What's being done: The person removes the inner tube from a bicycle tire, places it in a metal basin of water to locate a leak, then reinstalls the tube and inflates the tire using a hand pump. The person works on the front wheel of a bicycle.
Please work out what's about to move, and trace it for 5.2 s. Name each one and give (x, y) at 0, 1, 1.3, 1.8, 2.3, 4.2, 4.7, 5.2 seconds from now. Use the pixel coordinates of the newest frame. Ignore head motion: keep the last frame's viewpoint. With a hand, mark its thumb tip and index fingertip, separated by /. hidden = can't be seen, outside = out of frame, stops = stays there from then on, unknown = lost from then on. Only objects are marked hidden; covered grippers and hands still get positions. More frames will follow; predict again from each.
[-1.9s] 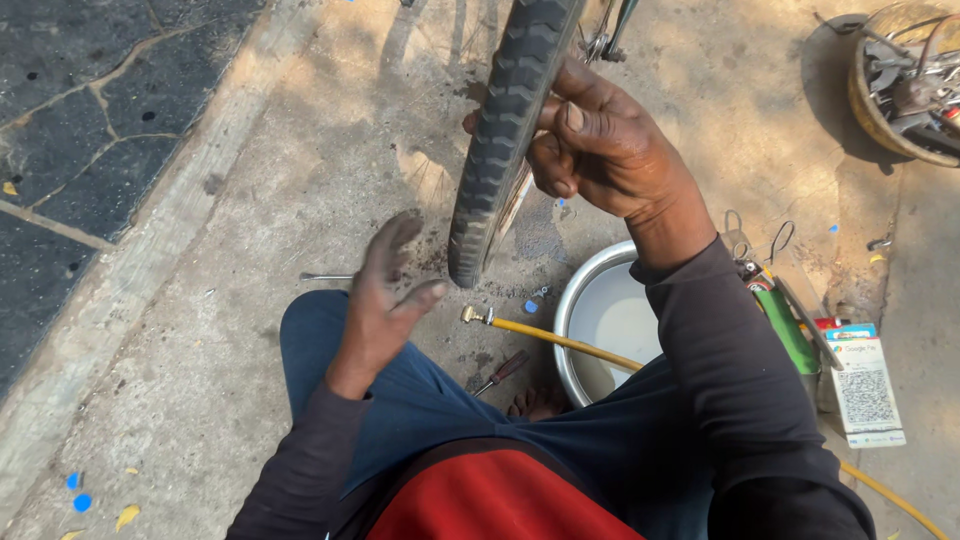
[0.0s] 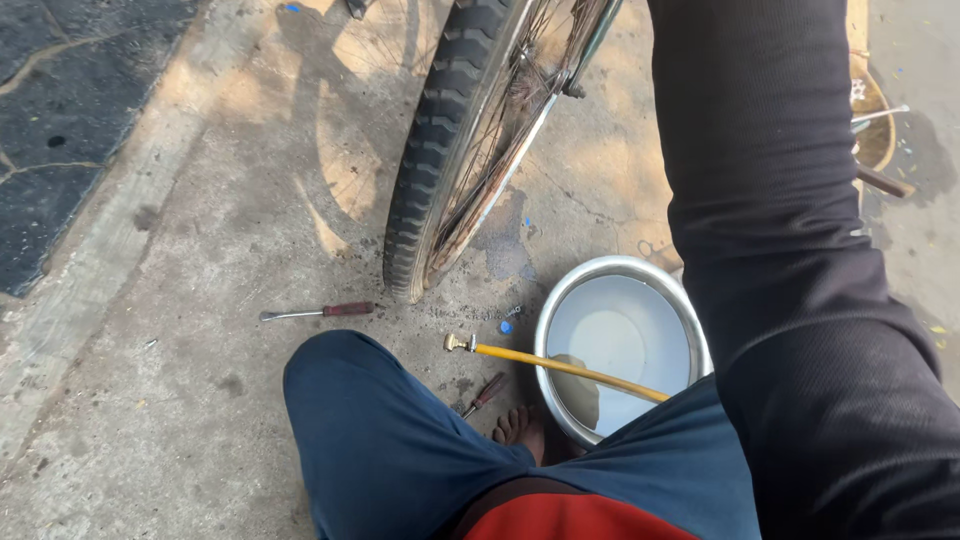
green bicycle with teal saddle: (502, 98) outside outside outside outside hidden outside outside

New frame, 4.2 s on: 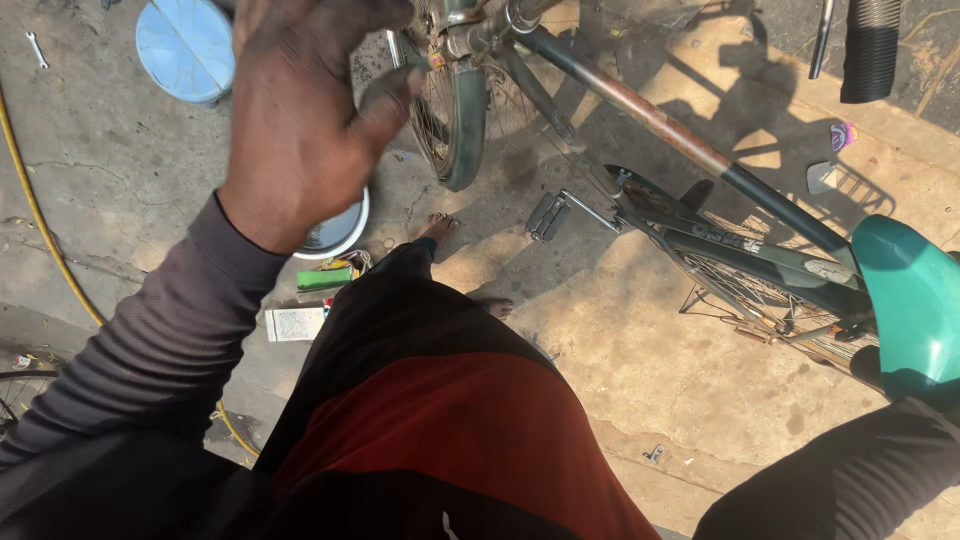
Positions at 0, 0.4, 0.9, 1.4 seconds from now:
green bicycle with teal saddle: hidden (603, 147) (558, 37) (590, 65)
left hand: (398, 90)/(375, 54) outside outside outside

